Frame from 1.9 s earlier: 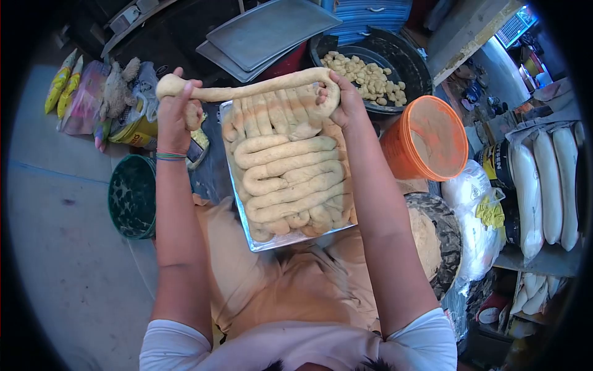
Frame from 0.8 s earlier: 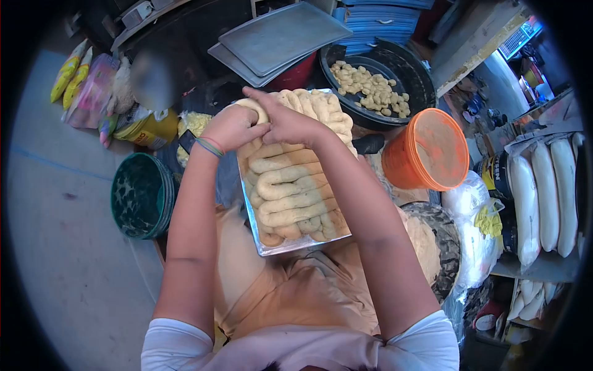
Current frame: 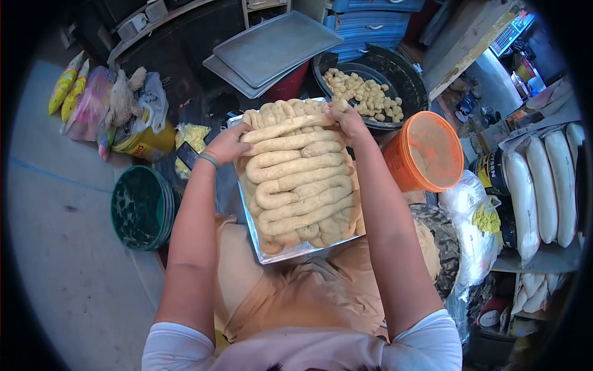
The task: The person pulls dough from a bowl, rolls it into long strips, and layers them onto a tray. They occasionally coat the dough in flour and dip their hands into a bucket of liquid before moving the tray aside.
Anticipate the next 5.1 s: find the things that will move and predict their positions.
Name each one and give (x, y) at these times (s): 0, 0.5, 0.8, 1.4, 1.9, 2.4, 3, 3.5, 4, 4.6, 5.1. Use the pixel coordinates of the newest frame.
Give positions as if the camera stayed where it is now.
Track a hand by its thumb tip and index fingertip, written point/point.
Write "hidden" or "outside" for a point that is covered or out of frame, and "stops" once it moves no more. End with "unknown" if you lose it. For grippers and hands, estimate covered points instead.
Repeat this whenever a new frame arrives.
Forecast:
long dough rope: (283, 135) (294, 136) (295, 150) stops
long dough rope: hidden hidden hidden hidden hidden hidden (460, 269) (412, 250) (401, 248) (411, 247) (420, 240)
left hand: (253, 149)/(251, 134) (265, 146)/(260, 131) (287, 150)/(281, 128) (440, 250)/(442, 235) (426, 247)/(422, 240) (427, 248)/(421, 244) (421, 263)/(424, 248) (424, 244)/(418, 231) (423, 243)/(420, 236) (423, 241)/(417, 228) (441, 214)/(436, 222)
right hand: (325, 106)/(332, 99) (324, 124)/(333, 119) (332, 140)/(342, 117) (403, 278)/(412, 278) (402, 280)/(417, 272) (400, 304)/(407, 297) (465, 289)/(463, 285) (413, 266)/(423, 258) (397, 251)/(405, 246) (405, 248)/(407, 241) (399, 262)/(410, 249)

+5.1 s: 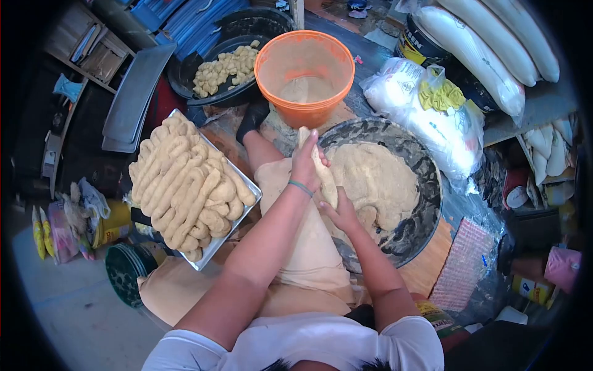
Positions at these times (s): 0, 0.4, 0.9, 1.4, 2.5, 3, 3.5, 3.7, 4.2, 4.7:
long dough rope: (322, 173) (387, 150) (361, 102) (313, 157) (322, 172) (354, 153) (265, 145) (293, 151) (333, 161) (126, 162)
left hand: (317, 133)/(320, 144) (400, 155)/(386, 135) (366, 103)/(353, 91) (249, 64)/(279, 73) (309, 177)/(339, 186) (352, 188)/(387, 150) (203, 167)/(239, 108) (277, 174)/(297, 137) (345, 194)/(359, 168) (50, 200)/(58, 166)
right hand: (320, 207)/(333, 185) (340, 170)/(367, 152) (325, 183)/(338, 162) (320, 182)/(324, 168) (367, 195)/(367, 182) (361, 199)/(368, 185) (356, 196)/(351, 190) (348, 193)/(354, 183) (331, 196)/(339, 175) (291, 158)/(293, 150)

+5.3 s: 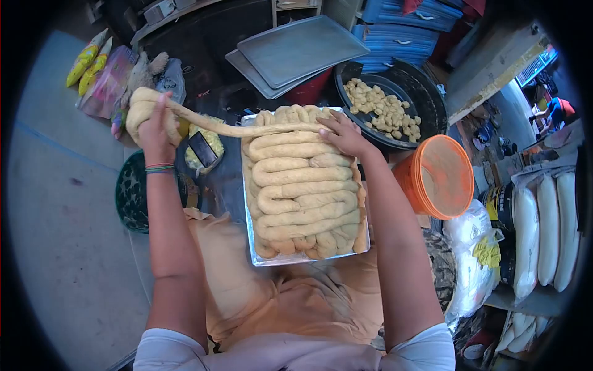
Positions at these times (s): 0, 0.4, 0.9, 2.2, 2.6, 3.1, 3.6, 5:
long dough rope: (204, 121) (221, 115) (240, 101) (239, 93) (264, 94) (286, 112) (298, 127) (339, 190)
left hand: (159, 96)/(168, 93) (215, 93)/(218, 87) (251, 111)/(247, 111) (240, 84)/(242, 69) (251, 112)/(245, 85) (251, 133)/(261, 107) (291, 139)/(308, 117) (317, 134)/(323, 121)
right hand: (321, 135)/(321, 120) (299, 118)/(302, 94) (251, 116)/(247, 100) (295, 118)/(287, 96) (320, 93)/(317, 87) (361, 121)/(356, 115) (356, 127)/(347, 115) (350, 248)/(360, 243)

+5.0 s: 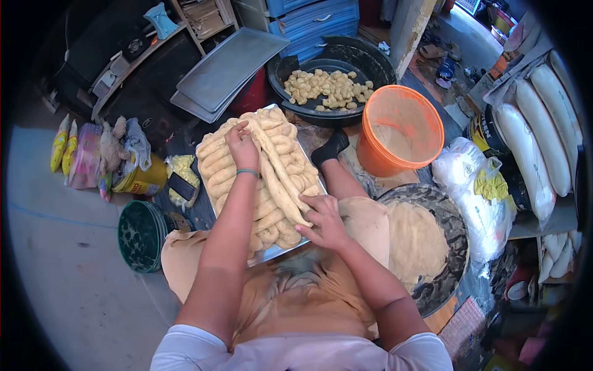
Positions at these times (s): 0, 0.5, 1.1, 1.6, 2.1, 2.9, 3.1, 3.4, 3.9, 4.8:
left hand: (246, 136)/(247, 123) (276, 128)/(260, 111) (421, 207)/(417, 192) (409, 213)/(405, 207) (404, 212)/(400, 206) (408, 217)/(405, 215) (409, 218)/(408, 215) (412, 219)/(411, 216) (413, 216)/(412, 214) (413, 214)/(414, 212)
right hand: (301, 225)/(310, 218) (328, 222)/(329, 208) (397, 266)/(414, 262) (396, 201)/(410, 199) (377, 260)/(382, 245) (388, 238)/(393, 232) (392, 238)/(395, 233) (407, 246)/(409, 241) (392, 223)/(397, 222) (388, 216)/(391, 217)

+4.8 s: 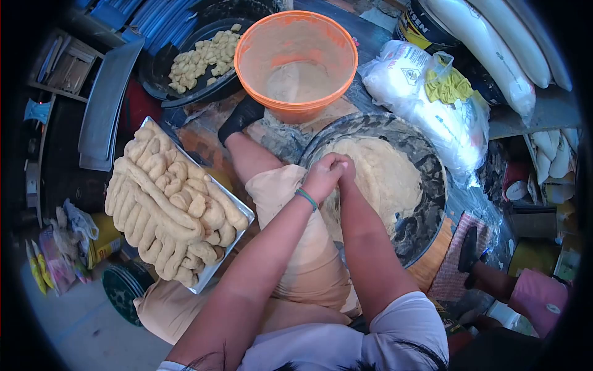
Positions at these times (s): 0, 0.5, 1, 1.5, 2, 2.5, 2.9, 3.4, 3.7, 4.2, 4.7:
short dough strip: hidden hidden hidden hidden hidden (382, 184) (387, 207) (412, 190) stops
long dough rope: hidden hidden hidden hidden hidden (355, 222) (355, 222) (356, 216) (364, 232) (398, 260) (370, 200)
left hand: (344, 165)/(345, 160) (346, 165)/(346, 161) (343, 167)/(344, 162) (341, 174)/(342, 169) (344, 179)/(344, 173) (345, 180)/(345, 173) (349, 180)/(348, 175) (345, 179)/(345, 174) stops
right hand: (333, 161)/(338, 159) (343, 158)/(337, 161) (355, 170)/(349, 170) (401, 197)/(395, 194) (374, 184)/(380, 177) (388, 177)/(387, 174) (390, 228)/(395, 217) (371, 198)/(378, 184) (378, 247)/(378, 234) (417, 243)/(406, 232) (369, 220)/(381, 213)

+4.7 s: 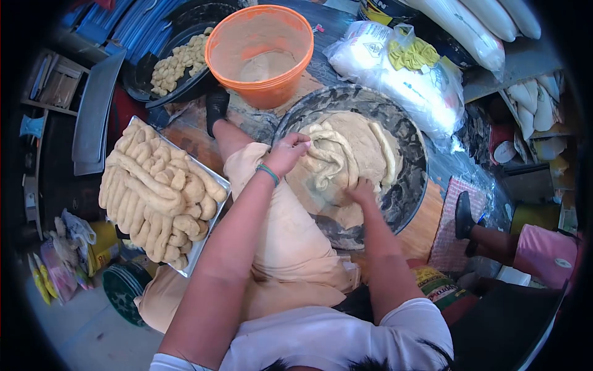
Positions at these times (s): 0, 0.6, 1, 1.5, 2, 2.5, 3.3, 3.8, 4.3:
long dough rope: (339, 158) (330, 177) (355, 160) (348, 156) (333, 158) (346, 152) (334, 143) (328, 156) (451, 179)
left hand: (309, 143)/(310, 139) (308, 144)/(309, 141) (307, 146)/(307, 142) (307, 146)/(307, 142) (309, 145)/(309, 141) (311, 146)/(310, 143) (308, 145)/(307, 142) (322, 165)/(319, 140) (340, 199)/(336, 186)
right hand: (350, 188)/(361, 181) (320, 221)/(324, 212) (379, 171)/(375, 167) (314, 216)/(320, 212) (330, 151)/(329, 146) (377, 164)/(381, 162) (355, 148)/(369, 144) (351, 165)/(348, 151) (551, 168)/(553, 138)

